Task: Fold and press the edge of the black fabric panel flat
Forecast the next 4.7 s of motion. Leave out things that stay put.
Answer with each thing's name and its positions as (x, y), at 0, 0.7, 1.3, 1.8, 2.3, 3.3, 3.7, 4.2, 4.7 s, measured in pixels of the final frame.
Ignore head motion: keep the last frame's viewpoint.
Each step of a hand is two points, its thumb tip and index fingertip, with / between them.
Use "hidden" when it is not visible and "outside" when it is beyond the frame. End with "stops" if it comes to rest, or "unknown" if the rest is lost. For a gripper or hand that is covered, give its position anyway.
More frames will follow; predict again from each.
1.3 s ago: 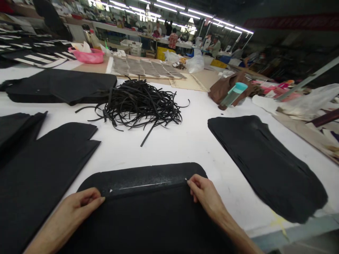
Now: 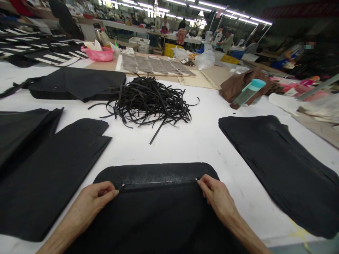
left hand: (120, 190)/(112, 201) (118, 190)/(111, 199) (116, 189)/(111, 199) (115, 190)/(108, 196) (111, 193)/(115, 188) (143, 200)/(150, 190) stops
right hand: (199, 180)/(204, 191) (198, 182)/(204, 192) (197, 182)/(203, 191) (198, 182)/(205, 191) (201, 180)/(204, 187) (180, 192)/(174, 189) (180, 191)/(175, 189) (179, 190)/(175, 191) (177, 187)/(174, 190)

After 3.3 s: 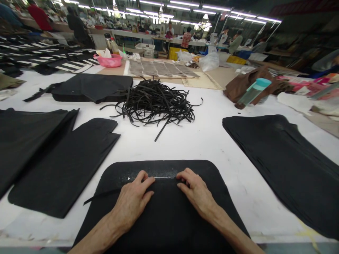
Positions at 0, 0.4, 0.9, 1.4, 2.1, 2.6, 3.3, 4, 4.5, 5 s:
thin black fabric strip: (109, 193) (109, 191) (109, 191) (109, 191) (108, 197) (104, 199) (106, 183) (122, 193) (140, 205) (162, 197)
left hand: (149, 190)/(155, 182) (149, 191)/(154, 183) (149, 190)/(154, 183) (149, 190)/(154, 184) (141, 195)/(151, 183) (126, 200)/(145, 185) (110, 201)/(129, 187) (104, 195)/(107, 181) (136, 190)/(143, 183) (134, 199)/(131, 211)
right hand: (182, 185)/(177, 182) (182, 184)/(178, 181) (181, 182)/(178, 183) (180, 180)/(177, 183) (184, 191)/(175, 180) (191, 196)/(182, 181) (201, 189)/(193, 177) (207, 183)/(204, 173) (145, 216)/(142, 225) (189, 191)/(192, 202)

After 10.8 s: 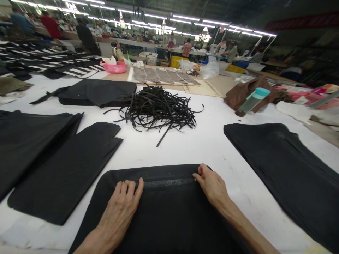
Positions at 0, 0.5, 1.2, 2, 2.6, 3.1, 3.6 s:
thin black fabric strip: (165, 178) (167, 178) (153, 179) (167, 177) stops
left hand: (126, 196)/(141, 180) (131, 192)/(150, 178) (124, 196)/(138, 180) (130, 191)/(145, 179) (132, 194)/(147, 184) (145, 203)/(156, 188) (131, 197)/(147, 187)
right hand: (197, 174)/(200, 177) (199, 174)/(200, 177) (175, 188)/(167, 178) (201, 185)/(192, 174) (203, 182)/(194, 176) (178, 197)/(168, 185) (194, 199)/(185, 185)

